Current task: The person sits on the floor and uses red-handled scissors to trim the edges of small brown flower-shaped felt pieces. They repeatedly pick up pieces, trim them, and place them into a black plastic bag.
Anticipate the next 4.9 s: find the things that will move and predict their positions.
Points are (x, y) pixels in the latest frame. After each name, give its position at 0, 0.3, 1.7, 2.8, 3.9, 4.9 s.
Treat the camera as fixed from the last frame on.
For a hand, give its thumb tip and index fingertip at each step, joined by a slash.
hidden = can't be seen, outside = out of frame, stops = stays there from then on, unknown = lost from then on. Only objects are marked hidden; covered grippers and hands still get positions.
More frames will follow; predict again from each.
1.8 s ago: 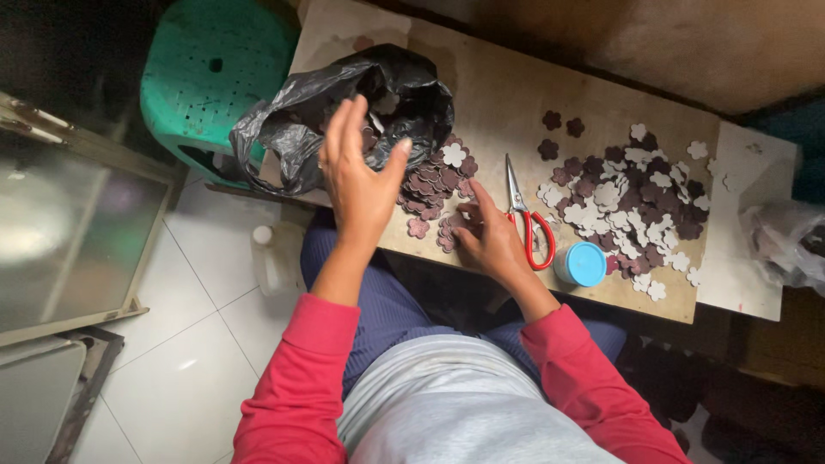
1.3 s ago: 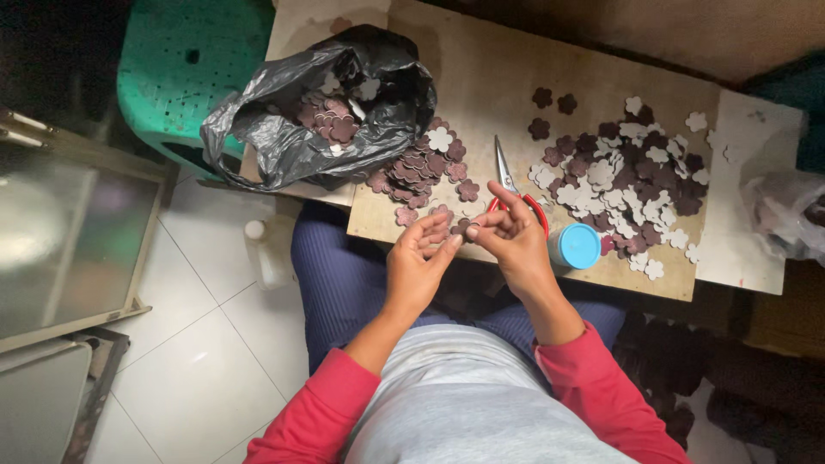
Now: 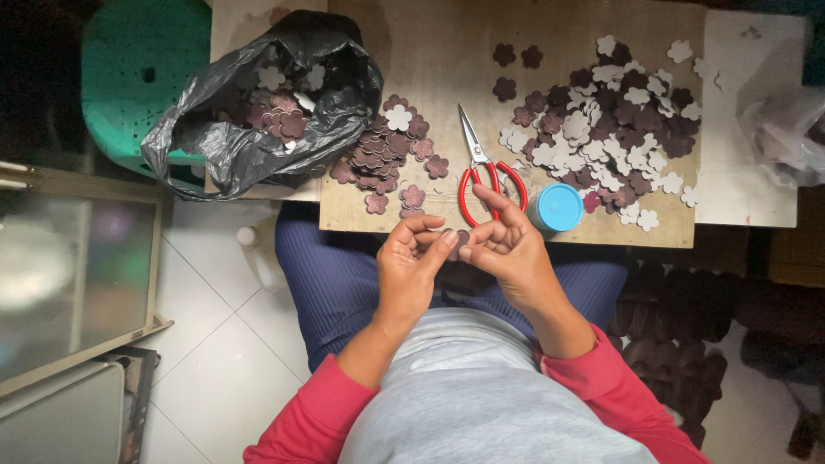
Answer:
red-handled scissors: (482, 162) (482, 162) (478, 163) (486, 149) (481, 271) (485, 192)
brown felt flower: (458, 241) (446, 237) (414, 230) (391, 222) (433, 220) (301, 103)
left hand: (449, 235)/(440, 219) (437, 231)/(426, 219) (413, 230)/(405, 221) (399, 226)/(389, 202) (445, 228)/(438, 206) (307, 109)/(290, 87)
right hand: (467, 251)/(481, 188) (457, 269)/(474, 191) (473, 202)/(486, 173) (484, 172)/(506, 155) (477, 297)/(478, 294) (476, 213)/(506, 206)

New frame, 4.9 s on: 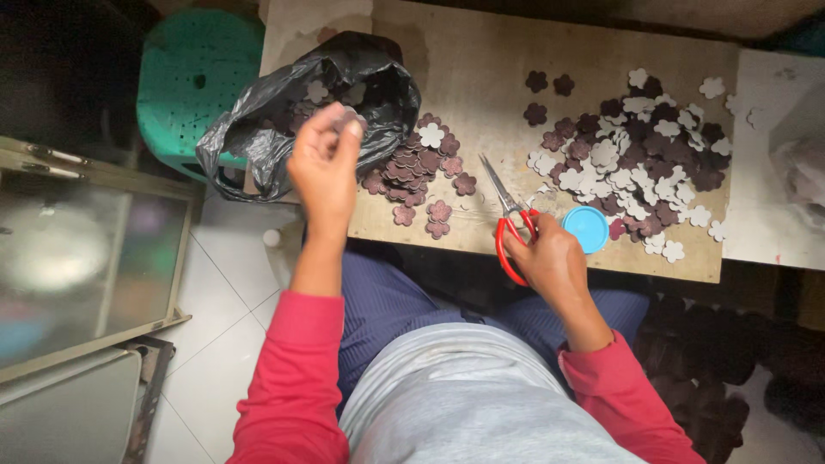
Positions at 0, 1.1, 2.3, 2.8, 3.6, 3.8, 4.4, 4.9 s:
red-handled scissors: (512, 213) (506, 193) stops
brown felt flower: (440, 211) (453, 217) (472, 233) (473, 242) (437, 215) (362, 150) hidden hidden
brown felt flower: (437, 228) (437, 228) (437, 228) (437, 228) (437, 228) (437, 228) (434, 228) (464, 249)
left hand: (354, 127)/(340, 107) (447, 222)/(437, 206) (468, 245)/(458, 226) (462, 244)/(452, 223) (433, 224)/(418, 201) (358, 166)/(342, 149) (407, 220)/(398, 199) (459, 252)/(459, 246)
right hand: (503, 233)/(532, 228) (471, 231)/(485, 199) (495, 239)/(502, 203) (482, 252)/(493, 208) (482, 232)/(492, 200) (460, 242)/(469, 205) (436, 234)/(443, 189) (485, 249)/(488, 211)

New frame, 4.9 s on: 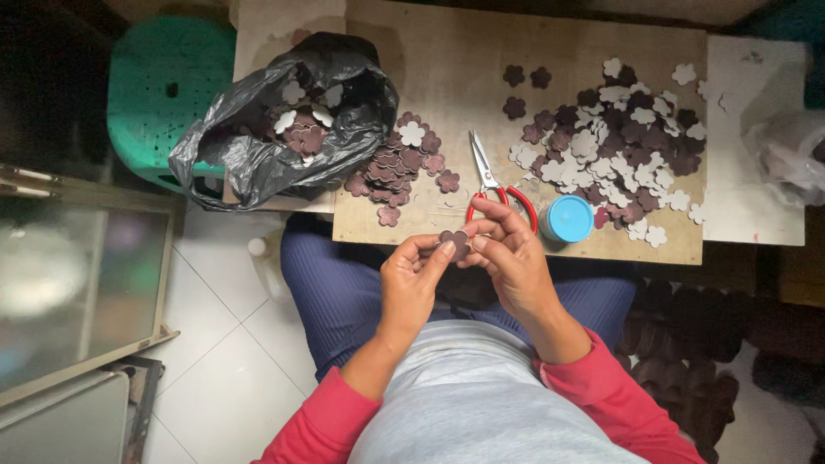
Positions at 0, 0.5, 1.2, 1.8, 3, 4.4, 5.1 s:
red-handled scissors: (491, 187) (491, 187) (491, 187) (491, 187) (491, 187) (492, 192) (509, 270)
brown felt flower: (454, 245) (473, 254) (475, 247) (475, 241) hidden hidden hidden
brown felt flower: (388, 215) (388, 215) (388, 215) (388, 215) hidden (430, 248) (436, 256)
left hand: (449, 248)/(449, 242) (463, 254)/(464, 252) (468, 245)/(463, 232) (468, 245)/(456, 231) (309, 183)/(283, 160) (420, 250)/(422, 239) (438, 268)/(434, 246)
right hand: (474, 243)/(475, 205) (506, 242)/(494, 217) (514, 238)/(512, 205) (487, 249)/(505, 204) (392, 249)/(373, 201) (492, 241)/(510, 230) (508, 303)/(496, 285)

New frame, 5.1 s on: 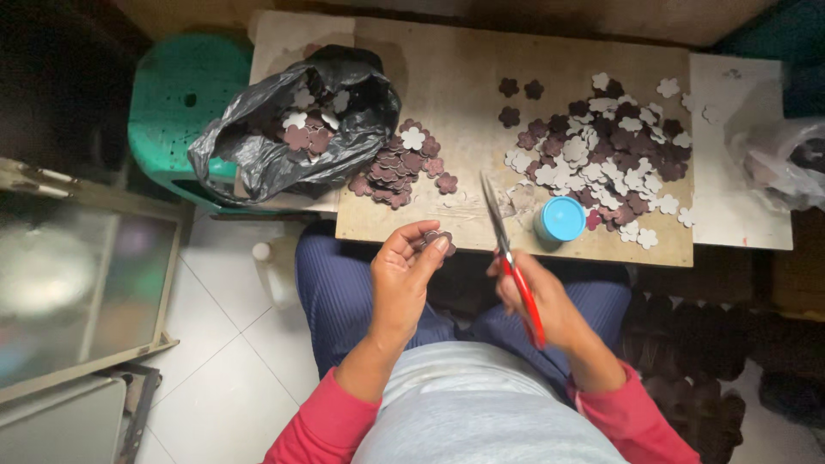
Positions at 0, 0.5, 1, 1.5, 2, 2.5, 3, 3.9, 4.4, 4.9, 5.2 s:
red-handled scissors: (508, 258) (492, 285) (501, 290) (501, 290) (502, 297) stops
brown felt flower: (438, 242) (462, 235) (475, 238) (475, 239) (472, 241) (464, 237) (461, 239) (467, 245) stops
left hand: (441, 244)/(437, 226) (462, 237)/(459, 218) (478, 241)/(472, 225) (477, 241)/(472, 226) (474, 243)/(470, 227) (467, 239)/(463, 223) (464, 243)/(462, 227) (472, 250)/(472, 234) (475, 255)/(476, 239) stops
right hand: (506, 279)/(495, 267) (491, 312)/(487, 306) (502, 317)/(499, 314) (498, 317)/(504, 316) (500, 324)/(513, 321) (488, 321)/(510, 312) (483, 321)/(517, 298) (483, 320)/(522, 288) (484, 318)/(526, 287) (484, 320)/(524, 289) (487, 322)/(527, 296)

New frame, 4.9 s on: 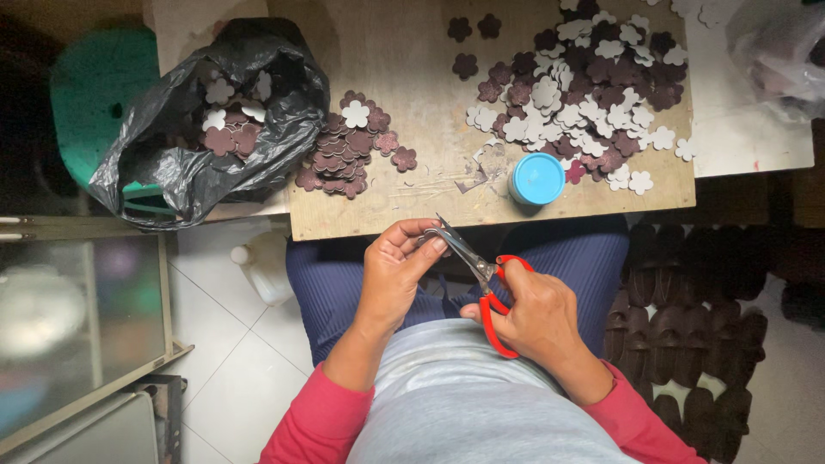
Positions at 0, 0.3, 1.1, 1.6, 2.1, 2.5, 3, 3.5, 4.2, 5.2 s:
red-handled scissors: (486, 275) (489, 277) (490, 289) (487, 286) (494, 288) (494, 293) (496, 294) (499, 291) (488, 285) (492, 295)
brown felt flower: (432, 238) (430, 238) (430, 237) (429, 233) (426, 234) (423, 234) (423, 235) (418, 235) (405, 235) (401, 255)
left hand: (440, 243)/(439, 225) (440, 243)/(438, 224) (435, 239)/(430, 217) (434, 235)/(427, 214) (430, 240)/(426, 214) (430, 240)/(426, 214) (430, 242)/(428, 216) (425, 243)/(423, 217) (411, 242)/(408, 218) (406, 265)/(408, 230)
right hand: (460, 314)/(501, 272) (463, 316)/(506, 279) (485, 320)/(505, 317) (478, 316)/(501, 315) (489, 318)/(512, 317) (489, 323)/(512, 324) (492, 326)/(517, 325) (493, 313)/(518, 321) (478, 317)/(502, 305) (487, 328)/(518, 303)

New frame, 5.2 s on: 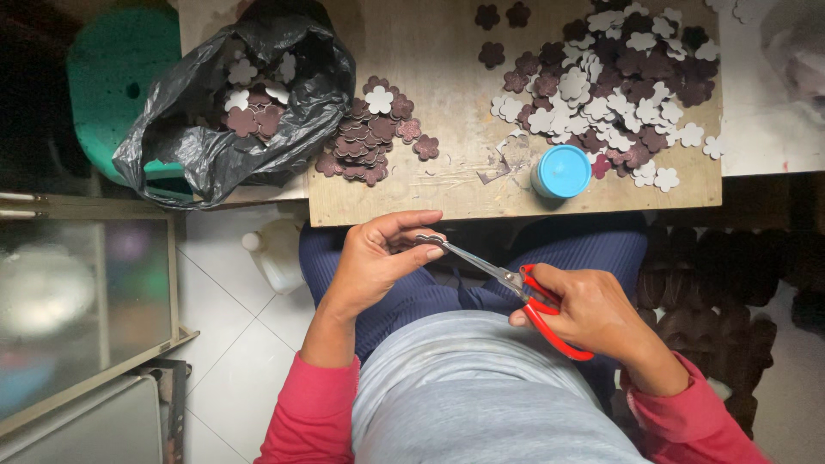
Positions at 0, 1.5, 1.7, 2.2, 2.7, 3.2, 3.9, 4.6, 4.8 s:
red-handled scissors: (518, 286) (516, 272) (505, 268) (498, 273) (506, 274) (500, 276) (490, 278) stops
brown felt flower: (429, 242) (436, 228) (432, 220) (441, 221) (436, 219) (422, 212) (428, 219) (440, 229) (442, 231)
left hand: (434, 253)/(436, 218) (438, 231)/(429, 212) (434, 222)/(422, 202) (438, 221)/(428, 208) (442, 221)/(423, 191) (423, 217)/(410, 196) (431, 222)/(412, 201) (446, 233)/(422, 212) (450, 236)/(427, 215)
right hand: (513, 319)/(544, 295) (517, 287)/(499, 301) (506, 290)/(494, 295) (496, 296)/(492, 299) (498, 292)/(508, 297) (491, 298)/(504, 299) (483, 299)/(497, 304) (478, 296)/(488, 303) (478, 296)/(486, 302)

